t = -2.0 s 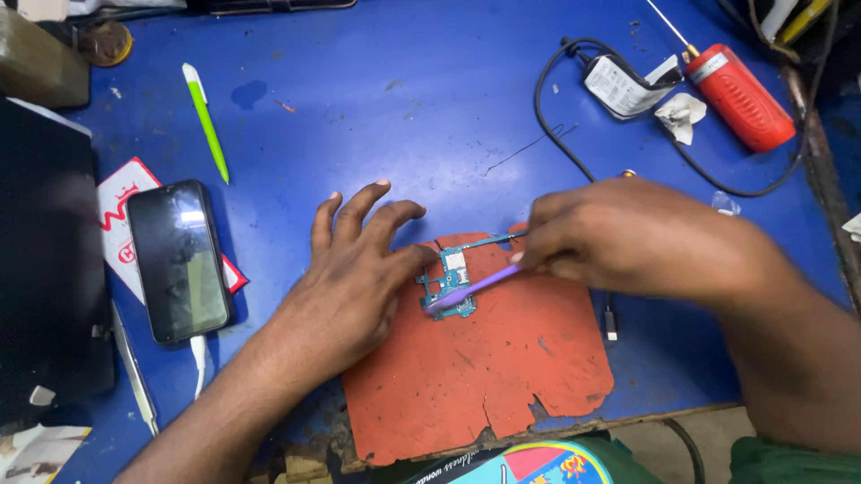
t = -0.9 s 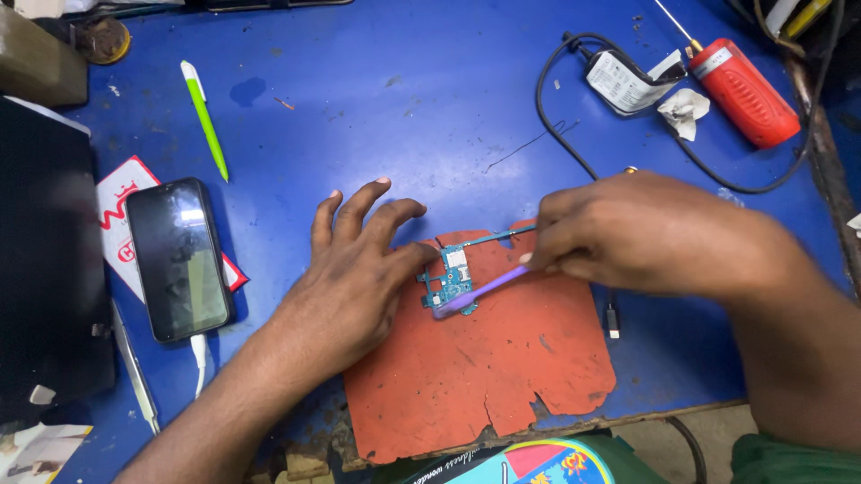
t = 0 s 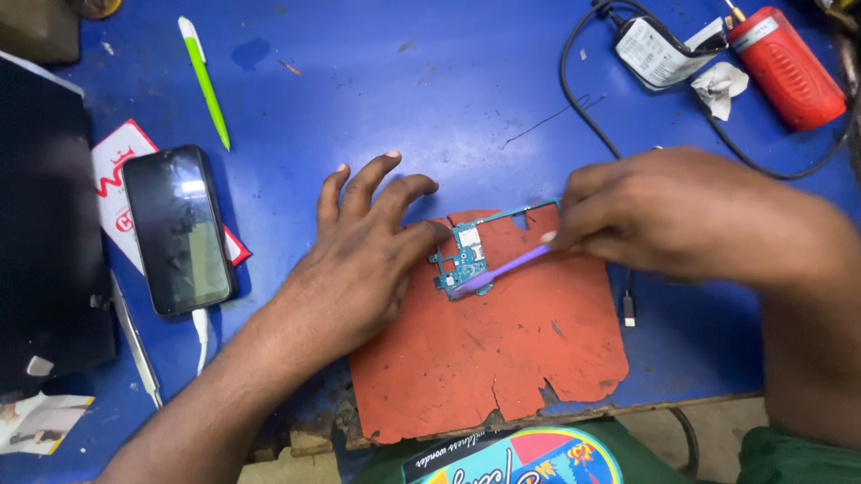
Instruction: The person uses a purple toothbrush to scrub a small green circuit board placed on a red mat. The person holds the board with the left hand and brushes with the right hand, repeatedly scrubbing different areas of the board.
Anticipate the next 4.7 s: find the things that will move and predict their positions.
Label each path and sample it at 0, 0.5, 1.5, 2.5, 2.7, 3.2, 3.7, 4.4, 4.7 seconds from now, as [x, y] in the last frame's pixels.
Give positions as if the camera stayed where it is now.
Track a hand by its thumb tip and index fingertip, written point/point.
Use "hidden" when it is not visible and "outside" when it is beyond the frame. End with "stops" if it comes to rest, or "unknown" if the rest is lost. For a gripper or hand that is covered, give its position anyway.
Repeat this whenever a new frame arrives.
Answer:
purple toothbrush: [513, 265] [506, 254] [511, 255] [499, 278] [522, 266] [546, 215] [549, 190] [508, 264] [499, 272]
small green circuit board: [467, 262] [467, 262] [467, 263] [469, 262] [471, 261] [470, 261] [473, 262] [472, 291] [471, 290]
left hand: [398, 266]/[440, 236] [398, 265]/[440, 235] [399, 266]/[441, 235] [403, 264]/[441, 237] [405, 264]/[439, 236] [429, 262]/[438, 226] [466, 316]/[445, 220] [436, 328]/[468, 251] [432, 320]/[459, 245]
right hand: [572, 260]/[545, 250] [581, 249]/[551, 234] [575, 247]/[553, 237] [577, 258]/[555, 256] [573, 261]/[549, 251] [628, 183]/[597, 171] [614, 148]/[598, 138] [528, 221]/[534, 196] [533, 219]/[536, 204]

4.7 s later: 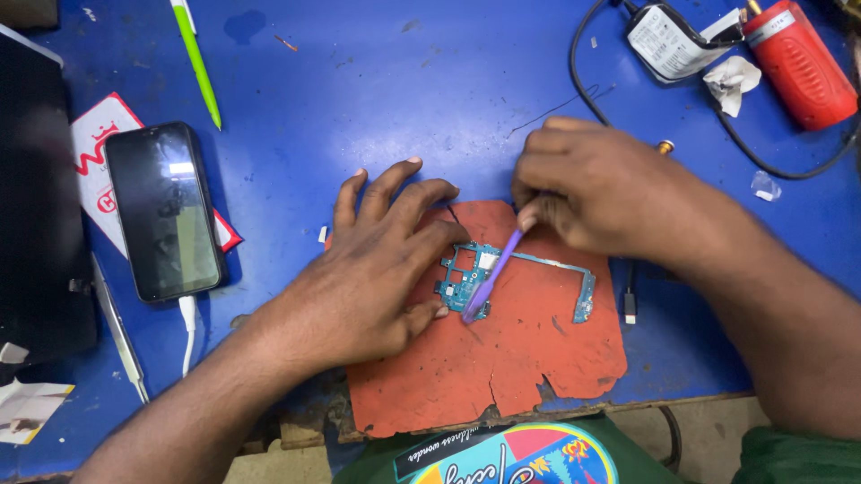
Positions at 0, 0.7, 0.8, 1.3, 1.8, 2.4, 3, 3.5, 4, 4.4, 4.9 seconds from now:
purple toothbrush: [500, 263] [504, 234] [506, 231] [496, 242] [481, 247] [485, 238] [487, 232] [502, 211] [497, 257] [520, 234] [505, 257]
small green circuit board: [471, 281] [474, 273] [479, 268] [480, 270] [483, 270] [483, 269] [483, 270] [483, 270] [483, 269] [484, 266] [489, 262]
left hand: [429, 311]/[460, 234] [430, 304]/[460, 229] [421, 300]/[458, 228] [405, 271]/[459, 228] [404, 271]/[460, 231] [404, 267]/[460, 231] [402, 264]/[460, 230] [401, 261]/[459, 231] [407, 265]/[461, 229] stops
right hand: [537, 210]/[541, 194] [533, 195]/[539, 183] [534, 198]/[537, 188] [529, 201]/[529, 184] [524, 202]/[530, 185] [526, 203]/[530, 187] [530, 200]/[530, 185] [531, 190]/[537, 178] [541, 213]/[538, 204] [535, 205]/[539, 190] [554, 207]/[548, 195]

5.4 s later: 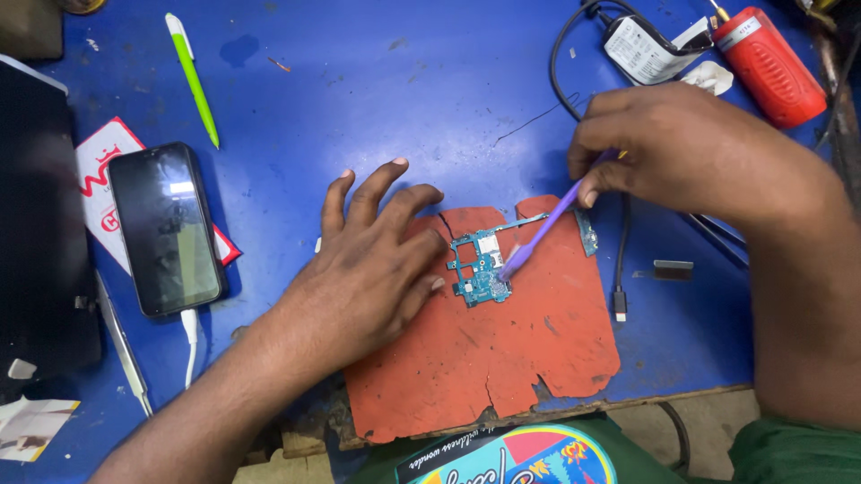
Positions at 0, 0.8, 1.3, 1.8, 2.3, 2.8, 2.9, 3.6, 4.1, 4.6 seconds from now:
purple toothbrush: [548, 226] [532, 224] [514, 239] [495, 275] [521, 247] [517, 260] [532, 244] [515, 275] [520, 234] [480, 264]
small green circuit board: [482, 269] [462, 281] [471, 293] stops
left hand: [436, 287]/[432, 256] [411, 291]/[456, 245] [420, 299]/[457, 266] [426, 300]/[456, 268] [428, 300]/[453, 267] [428, 301]/[454, 265] [426, 301]/[453, 266] [425, 303]/[455, 268] [427, 301]/[455, 265] [428, 298]/[448, 251]
right hand: [584, 195]/[580, 172] [580, 203]/[576, 177] [531, 212]/[529, 193] [542, 221]/[537, 210] [547, 226]/[537, 208] [549, 225]/[538, 204] [549, 220]/[540, 200] [555, 233]/[544, 212] [540, 209]/[545, 197] [538, 224]/[533, 207]

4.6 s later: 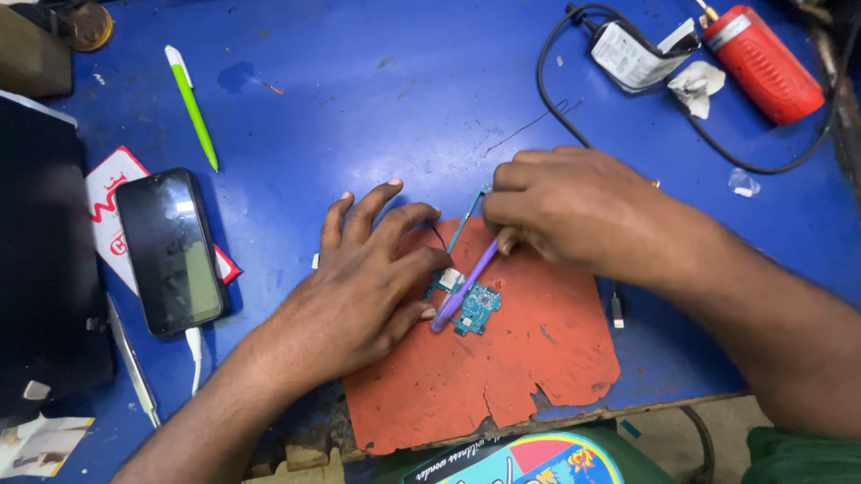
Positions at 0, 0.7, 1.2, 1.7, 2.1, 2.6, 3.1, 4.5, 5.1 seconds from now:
purple toothbrush: [475, 273] [493, 243] [486, 276] [509, 253] [516, 241] [508, 274] [507, 269] [485, 279] [491, 269]

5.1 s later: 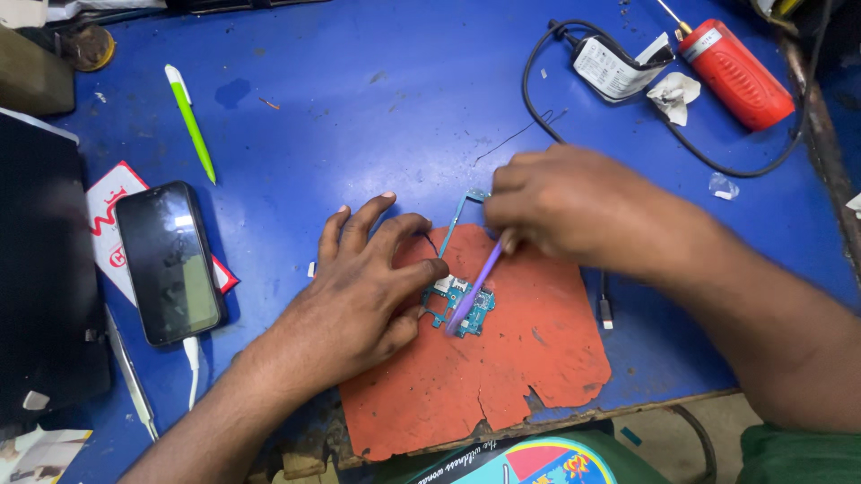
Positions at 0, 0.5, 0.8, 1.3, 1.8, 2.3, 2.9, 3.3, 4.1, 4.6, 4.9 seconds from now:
purple toothbrush: [484, 273] [493, 265] [488, 276] [503, 249] [483, 288] [508, 260] [508, 260] [516, 252] [484, 278] [497, 247] [490, 245]
right hand: [516, 238]/[519, 224] [519, 235]/[516, 222] [528, 239]/[515, 232] [523, 228]/[518, 216] [523, 245]/[519, 232] [524, 237]/[519, 230] [536, 232]/[527, 217] [525, 226]/[516, 214] [533, 234]/[528, 221] [518, 225]/[512, 213] [521, 219]/[514, 210]

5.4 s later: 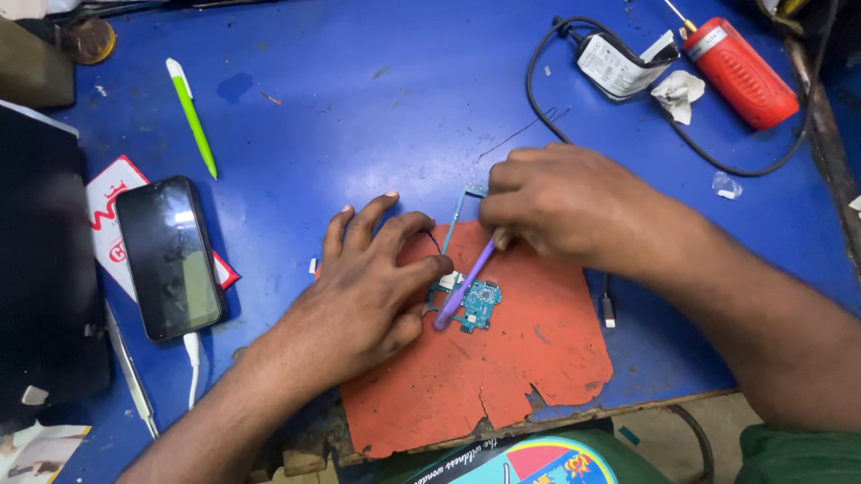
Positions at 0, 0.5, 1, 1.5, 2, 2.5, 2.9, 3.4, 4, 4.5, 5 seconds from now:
purple toothbrush: [474, 273] [493, 244] [496, 264] [489, 286] [516, 254] [495, 292] [485, 289] [496, 255] [506, 257] [493, 298] [521, 255]
right hand: [521, 230]/[517, 222] [526, 214]/[516, 204] [524, 232]/[524, 211] [514, 243]/[519, 223] [531, 233]/[536, 215] [521, 245]/[515, 230] [525, 244]/[524, 231] [521, 231]/[522, 218] [518, 233]/[522, 218] [537, 253]/[532, 234] [514, 235]/[516, 215]

